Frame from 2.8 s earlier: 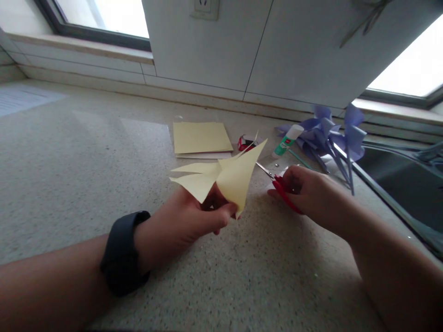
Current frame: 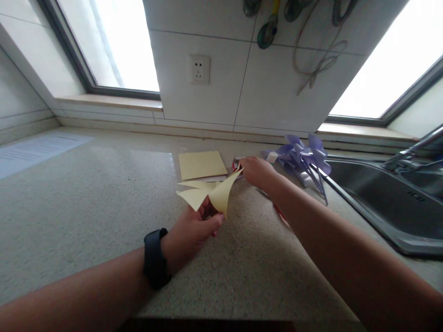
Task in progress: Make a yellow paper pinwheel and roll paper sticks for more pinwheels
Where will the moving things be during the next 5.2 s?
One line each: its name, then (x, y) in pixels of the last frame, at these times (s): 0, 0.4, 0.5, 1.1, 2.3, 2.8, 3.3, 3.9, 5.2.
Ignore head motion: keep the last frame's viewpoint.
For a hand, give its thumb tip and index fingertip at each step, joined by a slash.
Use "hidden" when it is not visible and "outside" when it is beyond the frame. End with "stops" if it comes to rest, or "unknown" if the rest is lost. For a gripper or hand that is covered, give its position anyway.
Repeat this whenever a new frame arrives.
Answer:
small red box of pins: (236, 166) (238, 165) (238, 165) (241, 168) (238, 165) (239, 166) (238, 166) (238, 173) (240, 184)
thin purple paper stick: hidden (233, 181) (233, 181) (233, 181) (233, 181) (233, 181) (233, 181) (233, 181) (233, 199)
right hand: (238, 174)/(240, 169) (238, 171)/(241, 167) (238, 171)/(241, 167) (238, 165)/(242, 165) (243, 167)/(240, 167) (238, 171)/(236, 167) (235, 171)/(237, 171) (234, 174)/(238, 166) (236, 190)/(239, 183)

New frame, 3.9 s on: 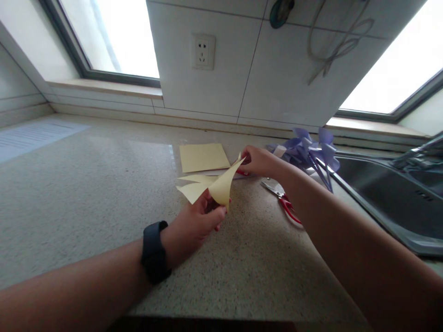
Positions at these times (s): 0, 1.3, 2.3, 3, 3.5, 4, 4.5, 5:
small red box of pins: (243, 167) (245, 178) (243, 186) (241, 183) (238, 180) stops
thin purple paper stick: (238, 178) (237, 194) (244, 199) stops
right hand: (238, 168)/(242, 160) (240, 185)/(243, 177) (253, 194)/(252, 197) (246, 192)/(249, 193) (248, 182)/(246, 184) (244, 181)/(246, 186) (242, 180)/(241, 183) (243, 180)/(243, 183)

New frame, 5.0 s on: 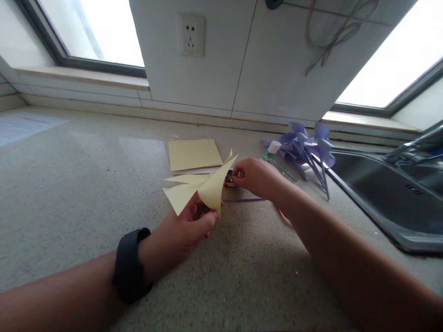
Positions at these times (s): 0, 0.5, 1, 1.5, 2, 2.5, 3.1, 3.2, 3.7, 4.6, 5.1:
cut yellow pinwheel paper: (204, 186) (201, 183) (202, 184) (203, 185) (203, 185) (202, 185) (202, 183) (205, 183) (200, 182) (207, 188) (220, 175)
small metal pushpin: hidden (229, 186) (220, 199) (221, 199) (221, 202) (220, 203) (221, 203) (223, 202) (221, 204) (225, 214) (247, 187)
left hand: (222, 214)/(221, 205) (222, 207)/(220, 199) (223, 208)/(221, 202) (223, 211)/(222, 199) (222, 210)/(220, 202) (224, 210)/(222, 198) (223, 208)/(222, 201) (217, 202)/(220, 202) (218, 204)/(215, 209) (221, 212)/(217, 220) (199, 190)/(195, 180)
right hand: (235, 178)/(235, 181) (227, 186)/(231, 192) (217, 200)/(223, 208) (216, 204)/(222, 211) (215, 206)/(221, 212) (216, 205)/(221, 214) (218, 203)/(222, 212) (218, 202)/(224, 211) (218, 203)/(225, 213) (237, 219)/(228, 219) (253, 189)/(251, 191)

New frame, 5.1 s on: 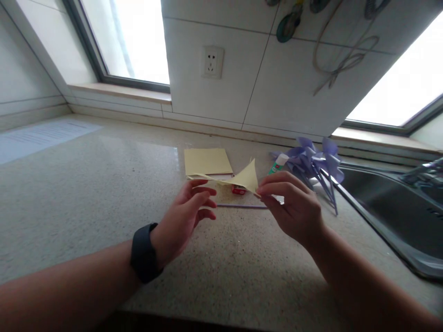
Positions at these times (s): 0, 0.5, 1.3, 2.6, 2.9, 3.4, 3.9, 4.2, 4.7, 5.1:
cut yellow pinwheel paper: (232, 181) (232, 189) (237, 204) (234, 223) (236, 229) (235, 228) (235, 228) (232, 229) (239, 211) (240, 213)
small metal pushpin: (256, 193) (262, 197) (255, 198) (244, 220) (240, 224) (238, 224) (237, 223) (238, 222) (246, 211) (250, 221)
left hand: (213, 193)/(209, 184) (207, 182)/(201, 164) (220, 196)/(221, 205) (228, 213)/(229, 210) (230, 225)/(236, 222) (231, 227)/(236, 223) (231, 228)/(233, 212) (225, 220)/(226, 208) (214, 192)/(213, 177) (214, 207)/(221, 199)
right hand: (261, 195)/(259, 197) (268, 199)/(264, 202) (262, 204)/(261, 206) (254, 226)/(251, 229) (245, 228)/(242, 229) (241, 226)/(240, 226) (238, 225)/(238, 222) (240, 225)/(241, 217) (249, 213)/(250, 212) (256, 224)/(254, 226)

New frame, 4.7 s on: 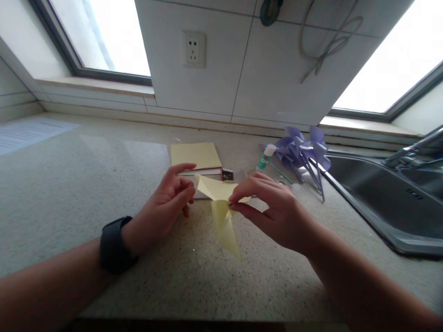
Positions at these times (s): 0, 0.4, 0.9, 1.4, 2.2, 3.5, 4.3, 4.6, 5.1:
cut yellow pinwheel paper: (221, 205) (223, 207) (210, 182) (206, 181) (210, 184) (212, 192) (223, 201) (222, 204) (218, 201)
small metal pushpin: (229, 204) (232, 214) (230, 212) (224, 207) (229, 200) (229, 202) (235, 208) (236, 209) (231, 218)
left hand: (197, 187)/(197, 172) (196, 202)/(205, 193) (183, 179)/(203, 177) (201, 201)/(208, 193) (202, 203)/(210, 198) (196, 195)/(204, 182) (209, 211)/(219, 202) (212, 219)/(215, 219) (210, 204)/(210, 203)
right hand: (232, 206)/(233, 205) (238, 217)/(236, 219) (244, 222)/(232, 223) (230, 212)/(224, 208) (231, 200)/(233, 199) (233, 205)/(232, 203) (241, 209)/(238, 210) (243, 210)/(238, 211) (240, 222)/(235, 223)

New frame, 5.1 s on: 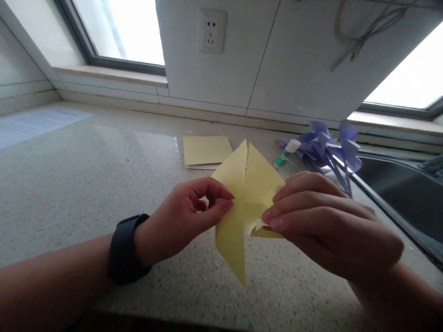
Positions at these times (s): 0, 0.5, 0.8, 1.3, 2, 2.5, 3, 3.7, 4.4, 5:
cut yellow pinwheel paper: (244, 200) (245, 199) (244, 197) (242, 196) (239, 194) (244, 192) (251, 178) (234, 212) (243, 220) (250, 201)
small metal pushpin: (263, 222) (252, 224) (250, 222) (248, 221) (248, 221) (248, 222) (255, 207) (254, 246) (265, 241) (264, 228)
left hand: (233, 203)/(231, 202) (240, 217)/(238, 216) (242, 220)/(243, 221) (236, 223)/(241, 223) (240, 239)/(249, 234) (235, 227)/(245, 229) (216, 202)/(223, 176) (232, 201)/(252, 163) (224, 208)/(237, 208) (225, 221)/(248, 204)
right hand: (272, 227)/(271, 229) (260, 231)/(258, 235) (257, 230)/(257, 229) (252, 227)/(254, 220) (249, 225)/(253, 220) (263, 222)/(266, 223) (262, 208)/(261, 209) (259, 247)/(261, 249) (272, 244)/(272, 242) (276, 228)/(273, 232)

